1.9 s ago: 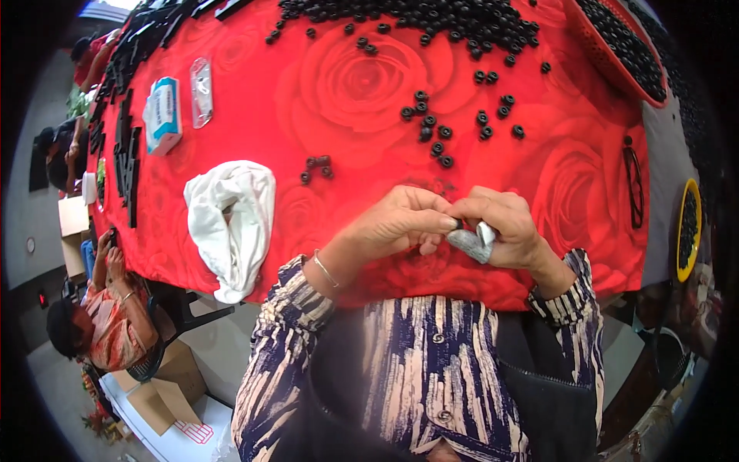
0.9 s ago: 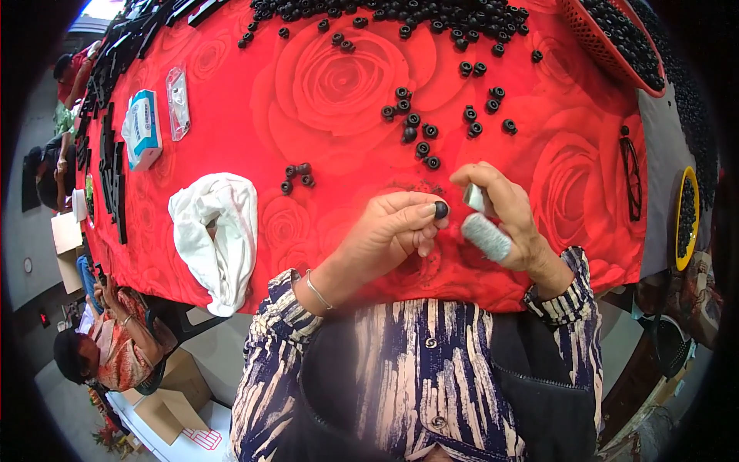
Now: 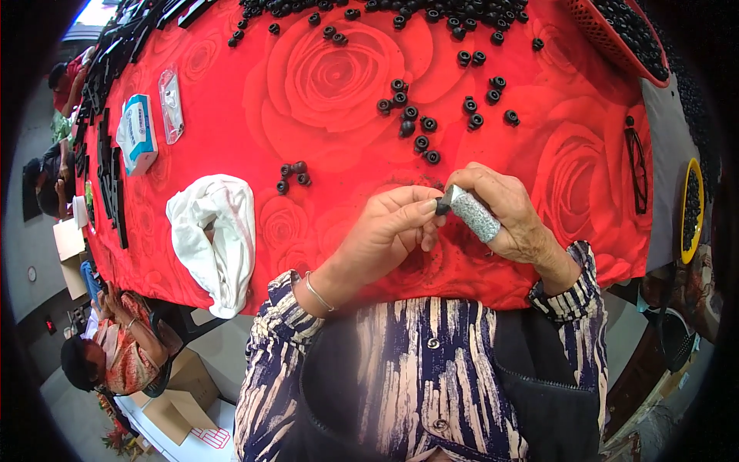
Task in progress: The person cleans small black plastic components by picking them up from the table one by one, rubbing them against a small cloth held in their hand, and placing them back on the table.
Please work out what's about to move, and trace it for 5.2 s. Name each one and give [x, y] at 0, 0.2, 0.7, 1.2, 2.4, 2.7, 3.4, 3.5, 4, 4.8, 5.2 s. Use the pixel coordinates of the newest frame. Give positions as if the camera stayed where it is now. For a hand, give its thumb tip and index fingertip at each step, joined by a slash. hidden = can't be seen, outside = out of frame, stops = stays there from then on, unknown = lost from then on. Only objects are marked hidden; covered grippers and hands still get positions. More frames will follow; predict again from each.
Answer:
small cloth-wrapped blade tool: [455, 196] [454, 196] [453, 196] [445, 214] [476, 200] [456, 197] [455, 199] [457, 199] [457, 202] [457, 214] [471, 200]
small round black plastic component: [442, 207] [442, 207] [441, 206] [432, 204] [443, 213] [444, 213] [444, 214] [445, 215] [445, 217] [445, 226] [434, 199]
left hand: [423, 202]/[443, 197] [422, 203]/[444, 199] [422, 202]/[441, 201] [421, 198]/[437, 196] [433, 211]/[444, 207] [434, 213]/[444, 208] [431, 208]/[444, 207] [431, 208]/[445, 207] [430, 211]/[447, 208] [429, 217]/[445, 216] [416, 193]/[433, 192]
right hand: [455, 212]/[452, 187] [455, 213]/[453, 188] [455, 213]/[452, 187] [451, 229]/[447, 203] [462, 224]/[459, 194] [460, 214]/[456, 190] [458, 214]/[455, 194] [459, 214]/[456, 195] [460, 219]/[454, 198] [458, 229]/[455, 210] [459, 220]/[461, 196]

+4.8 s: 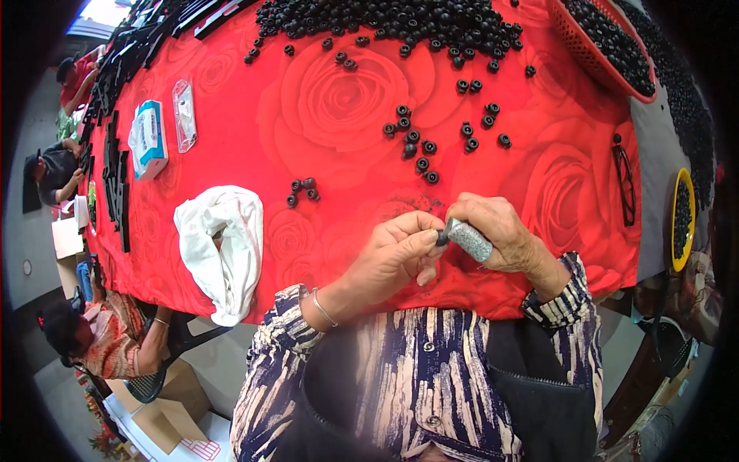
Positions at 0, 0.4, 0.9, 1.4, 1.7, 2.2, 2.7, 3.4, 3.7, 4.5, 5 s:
small cloth-wrapped blade tool: [453, 228] [465, 214] [452, 215] [452, 217] [450, 215] [475, 221] [461, 259] [468, 263] [471, 215] [452, 215] [452, 216]
small round black plastic component: [442, 238] [432, 213] [440, 227] [439, 225] [439, 225] [431, 215] [440, 229] stops
left hand: [428, 230]/[442, 229] [416, 208]/[431, 207] [426, 221]/[441, 220] [426, 219]/[438, 219] [426, 221]/[439, 220] [415, 211]/[428, 209] [431, 219]/[448, 225] [427, 223]/[442, 223] stops
right hand: [453, 241]/[451, 223] [455, 233]/[457, 211] [454, 232]/[451, 206] [452, 232]/[450, 208] [452, 232]/[450, 208] [450, 249]/[453, 215] [451, 249]/[446, 221] [449, 248]/[448, 224] [456, 238]/[457, 207] [454, 229]/[451, 209] [454, 228]/[449, 210]

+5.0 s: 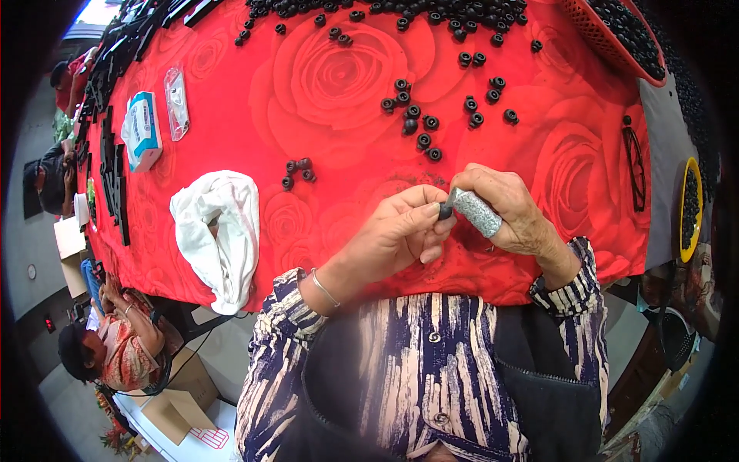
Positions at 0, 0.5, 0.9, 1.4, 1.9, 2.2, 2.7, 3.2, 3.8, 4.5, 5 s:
small cloth-wrapped blade tool: [457, 198] [465, 187] [467, 204] [462, 224] [469, 236] [477, 247] [484, 255] [459, 195] [457, 201] [471, 208] [472, 242]
small round black plastic component: [445, 210] [444, 202] [445, 204] [444, 223] [449, 218] [448, 220] [446, 208] [445, 208] [447, 215] [423, 185] [447, 208]
left hand: [431, 204]/[449, 201] [428, 202]/[440, 192] [427, 201]/[435, 193] [435, 219]/[447, 217] [437, 218]/[453, 215] [434, 217]/[451, 216] [431, 207]/[449, 200] [428, 208]/[449, 198] [429, 210]/[450, 203] [410, 184]/[429, 183] [438, 203]/[454, 207]
right hand: [460, 210]/[455, 190] [460, 205]/[460, 181] [450, 220]/[450, 190] [450, 236]/[445, 204] [452, 230]/[449, 205] [454, 237]/[452, 203] [456, 237]/[461, 210] [463, 214]/[456, 188] [462, 217]/[455, 194] [459, 232]/[457, 204] [455, 225]/[453, 202]

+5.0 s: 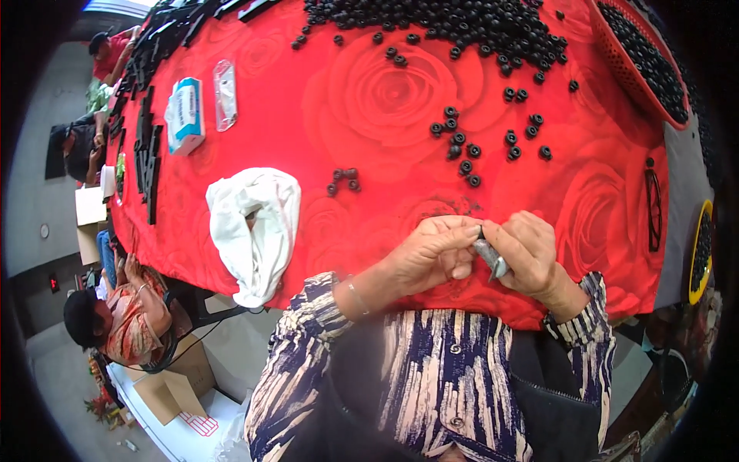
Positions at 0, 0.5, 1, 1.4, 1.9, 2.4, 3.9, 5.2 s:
small cloth-wrapped blade tool: [499, 266] [501, 218] [476, 193] [486, 240] [490, 233] [492, 257] [482, 215] [488, 246]
small round black plastic component: [480, 232] [387, 185] stops
small round black plastic component: [473, 180] [473, 180] [470, 179] [471, 220] [453, 217] [456, 223] [464, 226] [465, 220]
left hand: [473, 227]/[486, 233] [394, 179]/[388, 165] [447, 199]/[444, 188] [458, 212]/[464, 207] [447, 209]/[460, 211] [451, 214]/[465, 212] [455, 222]/[469, 217] [457, 214]/[467, 221]
right hand: [485, 249]/[487, 228] [486, 211]/[497, 196] [475, 190]/[481, 175] [467, 229]/[474, 207] [467, 229]/[459, 209] [470, 233]/[468, 214] [480, 221]/[480, 210] [475, 242]/[471, 209]

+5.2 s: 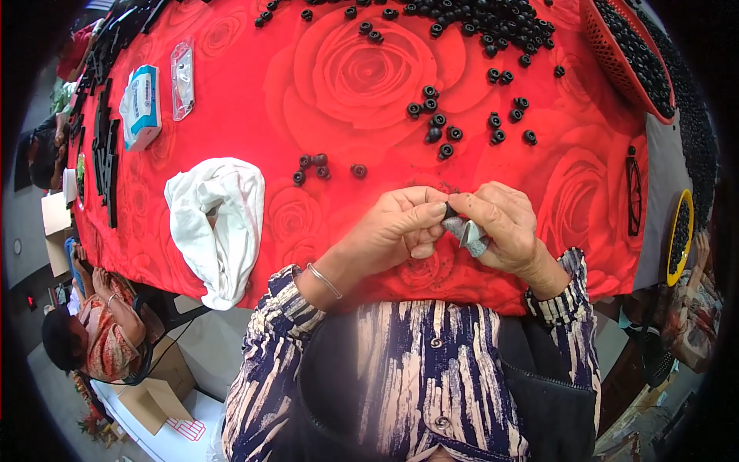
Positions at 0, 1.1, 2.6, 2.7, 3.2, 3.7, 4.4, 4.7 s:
small cloth-wrapped blade tool: [471, 236] [449, 168] [511, 152] [505, 158] [487, 199] [470, 231] [479, 198] [464, 193]
small round black plastic component: [450, 210] hidden [357, 148] stops
small round black plastic component: [454, 134] [459, 133] [406, 149] [405, 156] [438, 198] [448, 211] stops
left hand: [436, 201]/[446, 208] [379, 159]/[375, 146] [389, 152]/[404, 141] [392, 156]/[405, 142] [426, 199]/[441, 180] [433, 204]/[446, 189] [424, 201]/[445, 196] [427, 205]/[444, 197]
right hand: [455, 230]/[453, 196] [454, 166]/[455, 145] [485, 150]/[484, 144] [481, 156]/[482, 147] [462, 194]/[464, 180] [449, 222]/[449, 190] [478, 215]/[472, 187] [467, 207]/[465, 184]

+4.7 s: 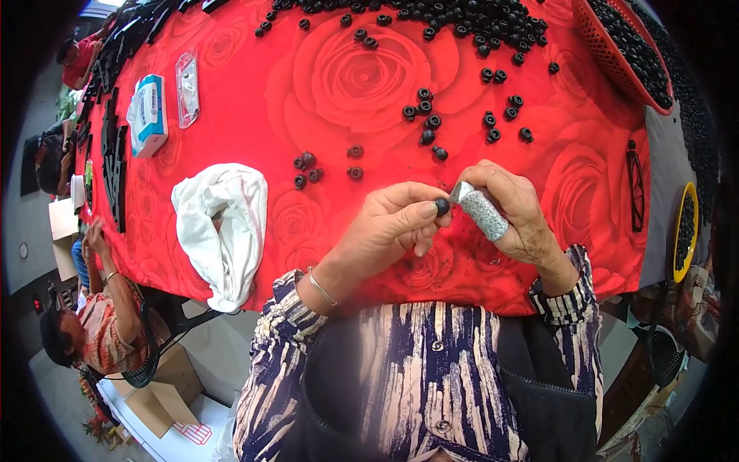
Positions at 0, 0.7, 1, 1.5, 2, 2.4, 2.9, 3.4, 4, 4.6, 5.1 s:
small cloth-wrapped blade tool: [462, 192] [458, 190] [459, 195] [460, 187] [459, 191] [457, 196] [455, 200] [447, 257] [470, 231] [466, 200] [460, 199]
small round black plastic component: [441, 207] [445, 206] [443, 207] [442, 204] [443, 205] [444, 208] [444, 214] [415, 183] [452, 210] stops
left hand: [426, 204]/[443, 197] [431, 204]/[445, 195] [427, 202]/[444, 194] [432, 207]/[442, 194] [435, 209]/[445, 196] [435, 209]/[445, 199] [430, 208]/[445, 203] [408, 189]/[427, 185] [435, 204]/[451, 205] stops
right hand: [465, 206]/[463, 183] [461, 207]/[459, 186] [463, 210]/[460, 190] [464, 203]/[463, 180] [462, 208]/[461, 185] [461, 212]/[460, 190] [463, 217]/[459, 194] [458, 257]/[452, 237] [452, 228]/[453, 196] [467, 217]/[462, 190] [466, 207]/[462, 190]

